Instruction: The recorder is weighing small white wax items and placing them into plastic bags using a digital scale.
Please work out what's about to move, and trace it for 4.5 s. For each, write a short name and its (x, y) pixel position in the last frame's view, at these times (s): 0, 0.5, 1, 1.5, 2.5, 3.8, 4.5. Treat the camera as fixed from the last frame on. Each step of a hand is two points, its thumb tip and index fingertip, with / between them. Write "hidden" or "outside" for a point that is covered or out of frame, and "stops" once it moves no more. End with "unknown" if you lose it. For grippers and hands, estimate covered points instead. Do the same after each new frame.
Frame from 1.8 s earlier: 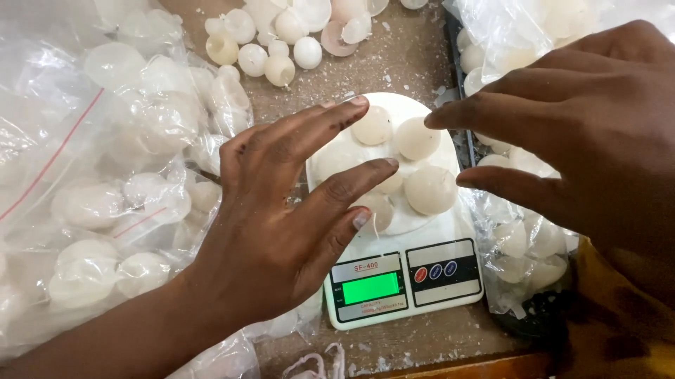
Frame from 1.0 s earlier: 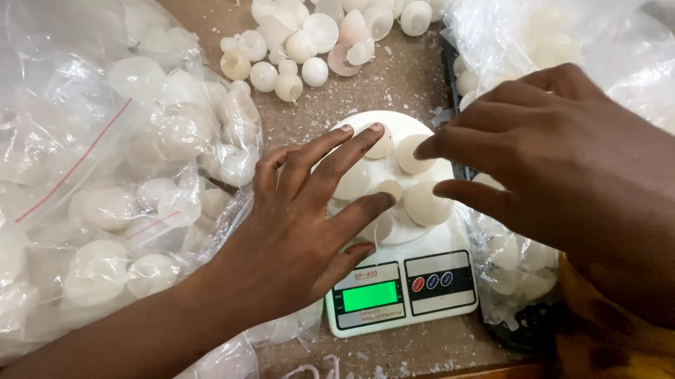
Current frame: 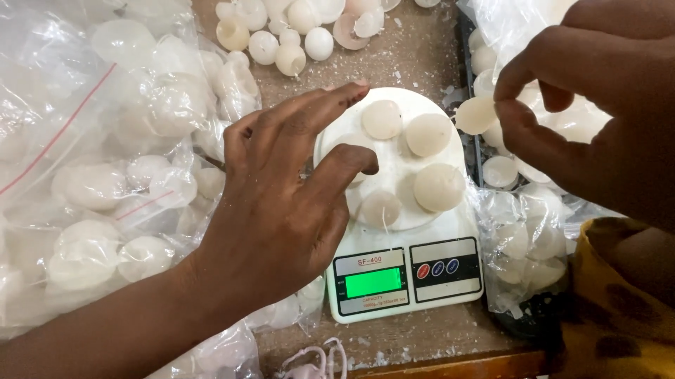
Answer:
small cream wax dome with wick: (476, 115) (459, 146) hidden hidden hidden hidden hidden
left hand: (329, 193)/(360, 167) (323, 185)/(357, 160) (313, 168)/(302, 94) (324, 180)/(317, 106) (388, 233)/(346, 220) (385, 218)/(359, 192) (380, 218)/(366, 196)
right hand: (505, 112)/(508, 95) (499, 142)/(500, 126) (381, 201)/(375, 174) (418, 137)/(404, 113) (467, 107)/(467, 78) (445, 150)/(427, 107) (454, 208)/(433, 164)

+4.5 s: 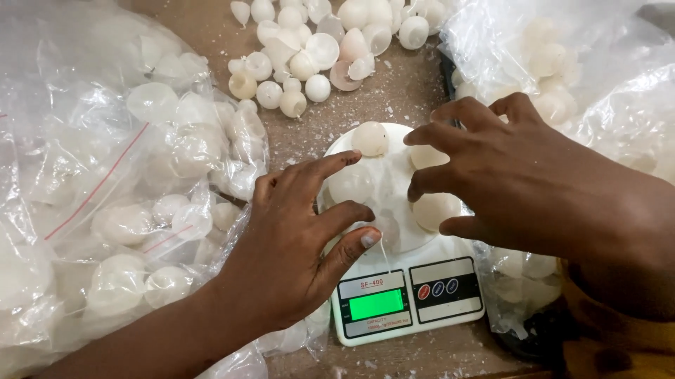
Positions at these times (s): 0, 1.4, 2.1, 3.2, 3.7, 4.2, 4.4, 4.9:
left hand: (372, 242)/(361, 222) (353, 258)/(367, 216) (343, 240)/(350, 183) (346, 242)/(353, 172) (347, 239)/(353, 173) stops
right hand: (445, 232)/(424, 193) (440, 241)/(428, 205) (446, 238)/(457, 177) (488, 190)/(447, 172) (493, 171)/(471, 171) (488, 171)/(468, 174) (482, 173)/(465, 180) (480, 176)/(464, 190)

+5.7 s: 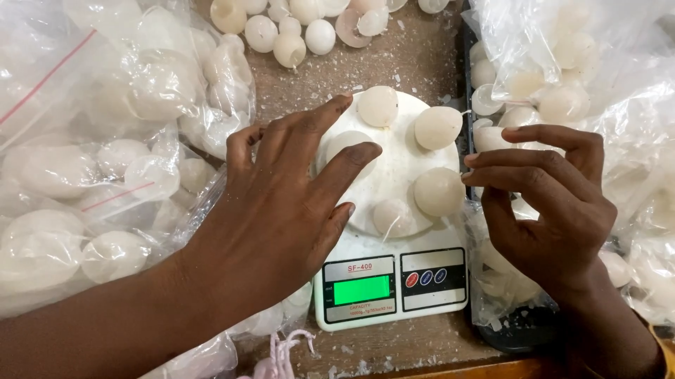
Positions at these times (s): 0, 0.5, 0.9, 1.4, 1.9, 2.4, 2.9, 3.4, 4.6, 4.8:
pale wax dome with long wick: (393, 217) (393, 217) (393, 217) (393, 217) (393, 217) (398, 223) (337, 164) (280, 108) (266, 110) (266, 110)
left hand: (349, 212)/(367, 145) (345, 210)/(360, 136) (342, 205)/(352, 130) (331, 185)/(355, 104) (347, 194)/(375, 120) (375, 263)/(409, 224) (347, 201)/(332, 155) (275, 151)/(277, 128) (409, 187)/(425, 154) (398, 237)/(404, 226)
right hand: (492, 169)/(478, 179) (497, 165)/(486, 177) (474, 192)/(463, 212) (547, 167)/(538, 166) (548, 166)/(554, 157) (535, 168)/(528, 173) (530, 169)/(524, 174) (530, 171)/(525, 175) (520, 187)/(509, 192) (515, 189)/(507, 194)

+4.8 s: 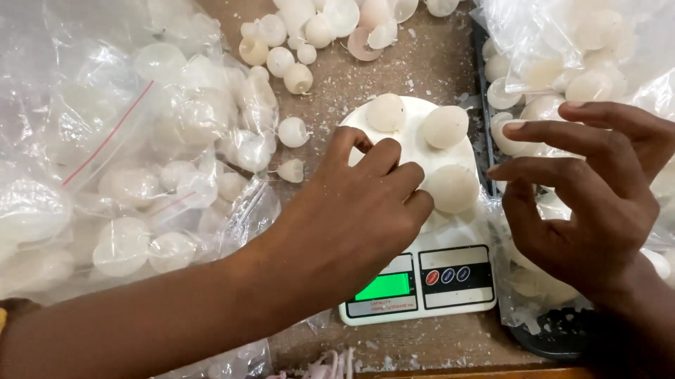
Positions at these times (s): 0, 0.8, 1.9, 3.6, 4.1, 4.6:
left hand: (393, 224)/(399, 214) (338, 208)/(344, 153) (220, 253)/(232, 207) (9, 318)/(4, 315) outside unknown
right hand: (520, 172)/(511, 178) (521, 168)/(508, 169) (369, 211)/(337, 199) unknown

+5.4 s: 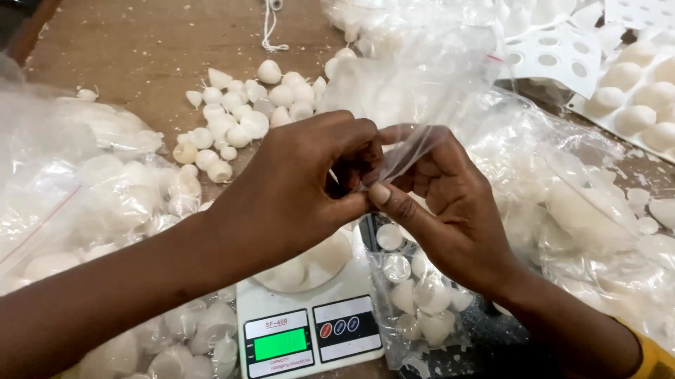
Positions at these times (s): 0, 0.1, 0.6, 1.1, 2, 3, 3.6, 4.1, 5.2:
cream wax dome: (307, 201) (307, 201) (307, 201) (307, 201) (307, 201) (307, 201) (307, 201) (317, 206) (313, 165)
pointed cream wax dome: (347, 211) (347, 211) (347, 211) (347, 211) (347, 211) (347, 168) (315, 161) (314, 163) hidden
small clear zip bag: (406, 111) (387, 122) (354, 131) (337, 150) (340, 145) (336, 143) (330, 148) (329, 149) (330, 154)
left hand: (375, 195)/(384, 152) (375, 197)/(361, 172) (319, 154)/(301, 129) (329, 171)/(336, 164) (304, 161)/(328, 134) (304, 161)/(332, 121) (308, 158)/(330, 112) (305, 160)/(329, 114) (303, 165)/(334, 120)
right hand: (381, 192)/(383, 136) (387, 181)/(380, 144) (391, 143)/(381, 126) (367, 160)/(363, 144) (369, 169)/(348, 143) (350, 206)/(357, 168) (332, 206)/(311, 186) (326, 226)/(321, 192) (363, 218)/(363, 186)

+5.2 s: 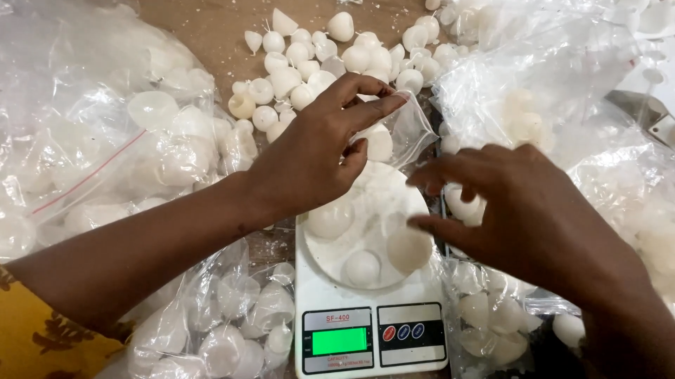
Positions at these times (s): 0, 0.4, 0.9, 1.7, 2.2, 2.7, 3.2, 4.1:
small bright white wax dome: (362, 267) (362, 267) (362, 267) (362, 267) (401, 152) hidden hidden hidden
large beige wax dome: (409, 247) (404, 174) (379, 151) hidden hidden hidden hidden hidden
translucent white wax dome: (329, 217) (329, 217) (329, 218) (376, 146) hidden hidden hidden hidden
small clear zip bag: (393, 135) (388, 135) (395, 140) (393, 138) (393, 139) (407, 135) (416, 141) (389, 135)
left hand: (358, 144)/(406, 95) (356, 147)/(409, 99) (356, 149)/(406, 103) (356, 145)/(408, 96) (358, 150)/(408, 101) (369, 146)/(382, 137) (379, 109)/(377, 92) (373, 111)/(376, 101)
right hand: (420, 211)/(422, 175) (405, 237)/(403, 187) (339, 262)/(325, 223) (407, 196)/(390, 175) (401, 214)/(392, 171) (451, 150)/(455, 141) (479, 136)/(486, 130) (456, 156)/(455, 150)

